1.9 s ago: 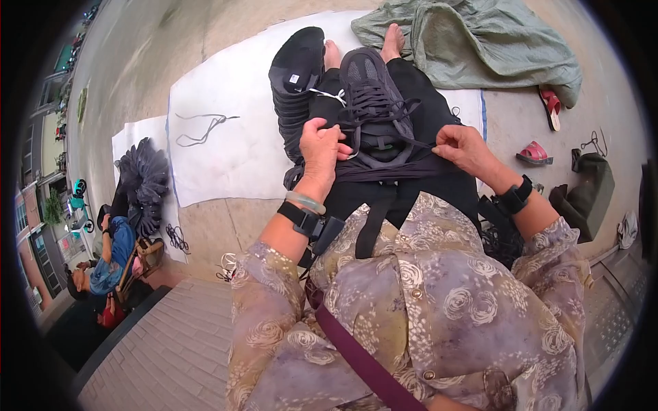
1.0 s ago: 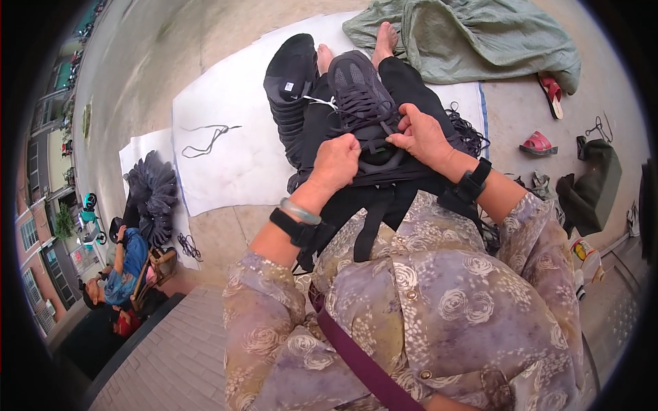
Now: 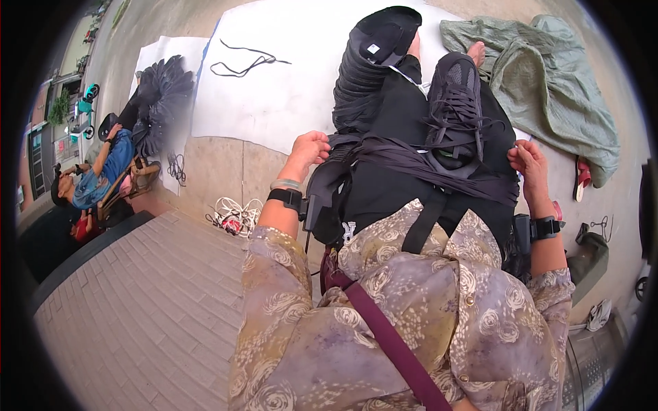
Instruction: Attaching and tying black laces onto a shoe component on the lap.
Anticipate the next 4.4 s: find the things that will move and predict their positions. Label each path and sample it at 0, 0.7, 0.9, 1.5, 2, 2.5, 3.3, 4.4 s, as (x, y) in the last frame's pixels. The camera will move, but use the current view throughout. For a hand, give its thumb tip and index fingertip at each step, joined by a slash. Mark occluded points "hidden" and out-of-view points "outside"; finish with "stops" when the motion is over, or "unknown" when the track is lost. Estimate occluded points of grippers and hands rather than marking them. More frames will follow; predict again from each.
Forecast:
bundle of dark shoelaces: (422, 164) (407, 179) (408, 215) (408, 221) stops
stack of unlaced dark grey shoe uppers: (331, 175) (331, 175) (331, 175) (331, 175) (331, 175) (331, 175) (342, 196) (366, 137)
left hand: (326, 144)/(328, 138) (348, 179)/(356, 166) (336, 231)/(336, 228) (343, 161)/(343, 150) (352, 109)/(356, 108) (381, 189)/(371, 164) (346, 228)/(367, 244) (439, 239)/(427, 217)
right hand: (520, 144)/(515, 142) (482, 208)/(479, 193) (485, 235)/(479, 222) (498, 212)/(498, 202) (499, 184)/(499, 178) (391, 161)/(384, 155) (360, 156)/(358, 155) (413, 83)/(403, 78)

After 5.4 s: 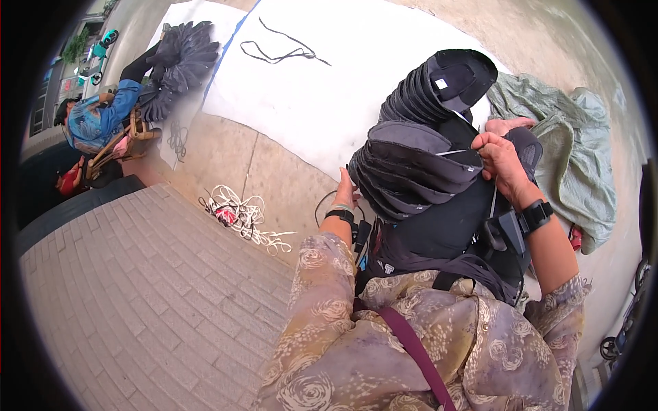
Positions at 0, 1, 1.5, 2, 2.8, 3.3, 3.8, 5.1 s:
stack of unlaced dark grey shoe uppers: (411, 170) (409, 128) (451, 136) (409, 135) (410, 162) (440, 205) stops
dark grey shoe upper: hidden hidden hidden hidden (433, 119) (471, 132) (528, 171) (491, 183)
left hand: (342, 166)/(351, 180) (343, 112)/(343, 121) (334, 119)/(344, 129) (316, 132)/(324, 148) (409, 158)/(394, 126) (391, 157)/(389, 124) (454, 188)/(448, 187) (463, 200)/(451, 192)
right hand: (482, 151)/(475, 145) (453, 141)/(441, 125) (512, 99)/(496, 92) (437, 133)/(430, 132) (422, 192)/(411, 172) (467, 177)/(455, 159) (530, 195)/(522, 175) (509, 200)/(509, 194)

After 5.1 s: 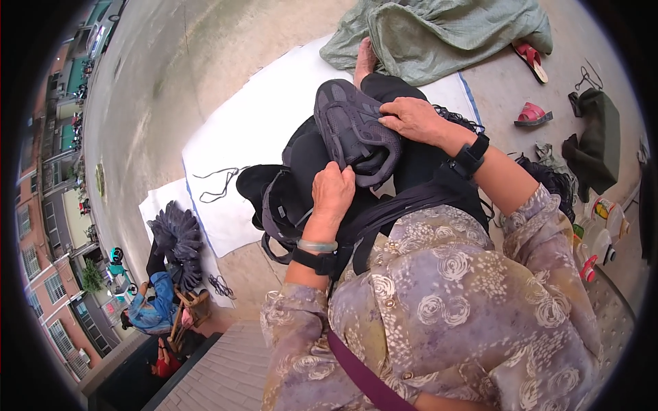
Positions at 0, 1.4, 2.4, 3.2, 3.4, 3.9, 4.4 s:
stack of unlaced dark grey shoe uppers: (286, 206) (286, 206) (286, 206) (286, 206) (275, 210) (289, 191) (262, 206)
dark grey shoe upper: (355, 132) (352, 140) (349, 143) (333, 141) (332, 140) (338, 142) (339, 143)
left hand: (348, 168)/(338, 172) (341, 191)/(314, 167) (319, 183)/(311, 161) (283, 124)/(275, 126) (285, 104)/(281, 103) (309, 120)/(306, 126) (317, 190)/(307, 182)
right hand: (382, 122)/(386, 114) (333, 80)/(336, 98) (374, 156)/(399, 122) (364, 190)/(337, 146) (359, 197)/(325, 162) (390, 196)/(364, 152) (377, 173)/(378, 130)

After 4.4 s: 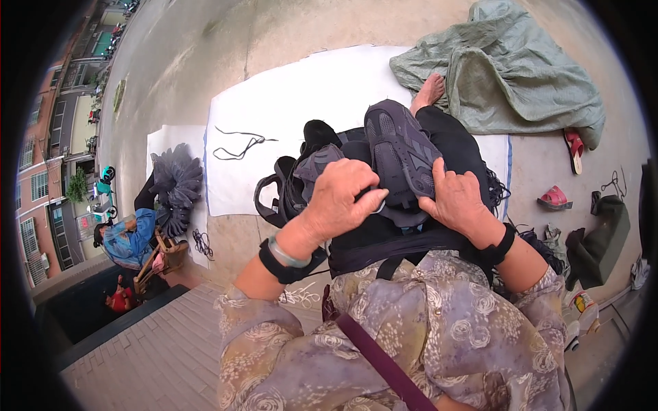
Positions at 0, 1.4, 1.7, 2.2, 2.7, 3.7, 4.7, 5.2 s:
left hand: (378, 194)/(373, 183) (389, 198)/(388, 189) (397, 197)/(389, 191) (359, 182)/(354, 165) (430, 208)/(430, 175) (391, 209)/(393, 203) (420, 212)/(414, 216) (386, 233)/(388, 244)
right hand: (425, 197)/(441, 160) (436, 192)/(443, 180) (436, 196)/(441, 182) (433, 176)/(440, 169) (438, 175)/(442, 173) (430, 225)/(427, 216) (435, 197)/(435, 192) (497, 161)/(497, 161)

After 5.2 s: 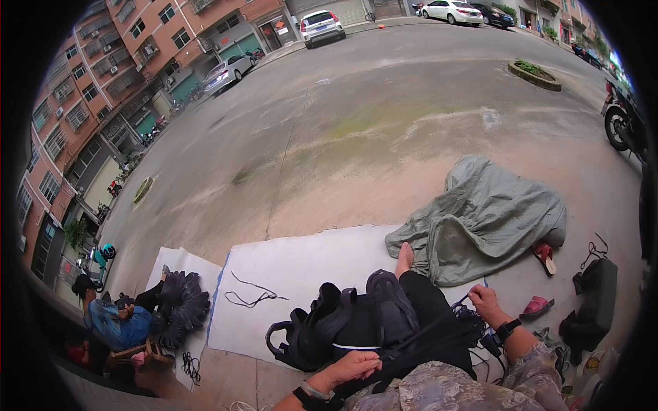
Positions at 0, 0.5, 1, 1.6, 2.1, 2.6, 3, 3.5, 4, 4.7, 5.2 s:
black shoelace: (452, 308) (401, 338) (484, 288) (403, 317) (401, 314) (389, 302) stops
left hand: (380, 360)/(381, 370) (393, 337)/(394, 340) (294, 310)/(300, 314) (408, 324)/(404, 324) (400, 318)/(395, 319) (383, 309)/(377, 305) stops
right hand: (467, 296)/(468, 296) (402, 346)/(395, 332) (525, 271)/(525, 272) (407, 315)/(403, 313) (403, 315)/(401, 316) (401, 299)/(401, 300) (398, 301)/(400, 301) (400, 307)/(398, 304) stops

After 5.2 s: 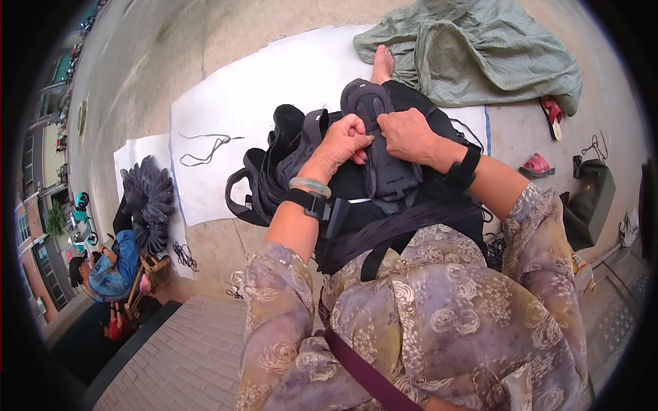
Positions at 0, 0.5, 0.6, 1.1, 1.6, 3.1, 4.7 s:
dark grey shoe upper: (378, 141) (379, 140) (379, 139) (382, 140) (381, 140) (380, 138) (385, 126)
black shoelace: (375, 132) (374, 134) (374, 133) (377, 130) (378, 129) (392, 128) hidden
left hand: (374, 138)/(363, 134) (372, 137)/(362, 135) (371, 137)/(361, 134) (371, 141)/(368, 136) (371, 142)/(369, 135) (358, 154)/(363, 143) unknown
right hand: (387, 138)/(387, 131) (380, 134)/(384, 135) (379, 134)/(382, 133) (386, 130)/(390, 128) (386, 123)/(391, 125) (418, 123)/(418, 117) unknown

